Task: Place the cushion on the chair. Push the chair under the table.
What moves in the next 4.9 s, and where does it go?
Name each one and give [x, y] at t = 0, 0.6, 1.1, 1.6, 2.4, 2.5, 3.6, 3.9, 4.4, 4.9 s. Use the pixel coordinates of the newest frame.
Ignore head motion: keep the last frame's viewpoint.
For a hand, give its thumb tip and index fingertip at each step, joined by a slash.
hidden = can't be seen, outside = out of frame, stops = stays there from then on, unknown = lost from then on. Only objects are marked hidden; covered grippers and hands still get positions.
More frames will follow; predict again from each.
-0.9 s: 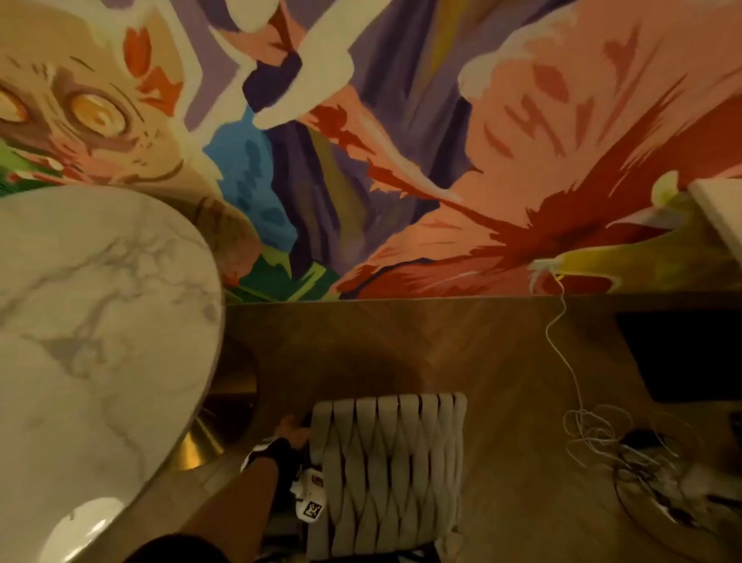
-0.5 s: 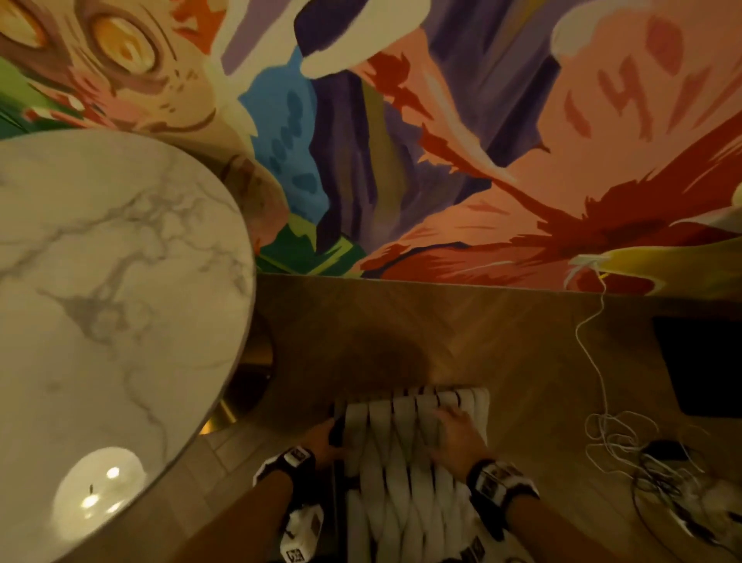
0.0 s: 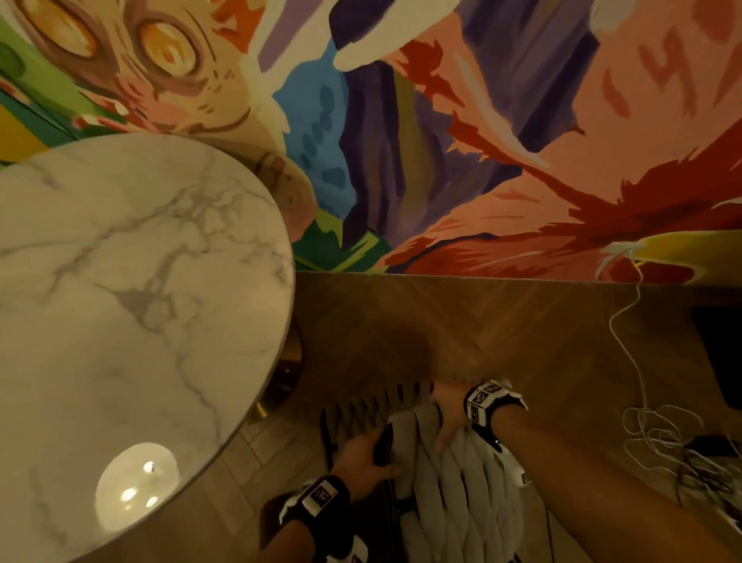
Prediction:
woven gray chair with dark seat: [417, 476] [461, 399] [432, 350] [437, 383] [438, 375] [435, 360] [413, 310] [404, 318] [403, 329] [395, 343]
left hand: [403, 466]/[396, 435] [401, 421]/[398, 391] [350, 486]/[351, 476] [287, 515]/[296, 515] [261, 496]/[278, 499] [255, 510]/[273, 514] [353, 438]/[326, 441] [352, 455]/[313, 453] [344, 460]/[338, 460] [328, 465]/[303, 466]
right hand: [430, 454]/[432, 419] [467, 411]/[481, 384] [410, 497]/[412, 479] [414, 550]/[413, 542] [518, 512]/[514, 507] [510, 490]/[507, 482] [528, 288]/[522, 306] [528, 306]/[524, 305] [513, 349]/[526, 340] [518, 380]/[523, 367]

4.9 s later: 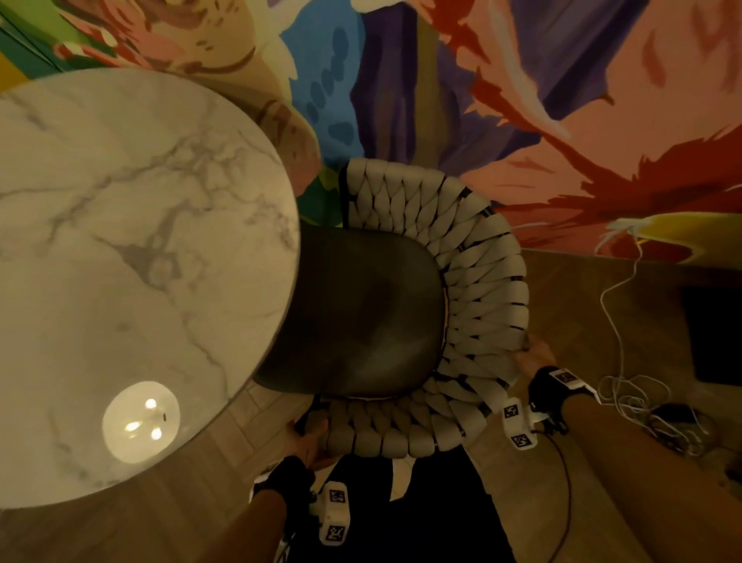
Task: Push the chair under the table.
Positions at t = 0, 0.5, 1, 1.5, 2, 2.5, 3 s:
woven gray chair with dark seat: [397, 311] [394, 308] [395, 296] [394, 299] [405, 295] [419, 298] [412, 308]
left hand: [328, 421]/[303, 419] [325, 415]/[294, 416] [322, 407]/[299, 406] [316, 411]/[291, 411] [325, 415]/[310, 411] [340, 423]/[341, 412] [342, 433]/[334, 424]
right hand: [511, 353]/[517, 341] [492, 338]/[504, 336] [490, 326]/[502, 324] [501, 307]/[510, 309] [502, 307]/[516, 309] [518, 311]/[531, 312] [530, 341]/[532, 343]

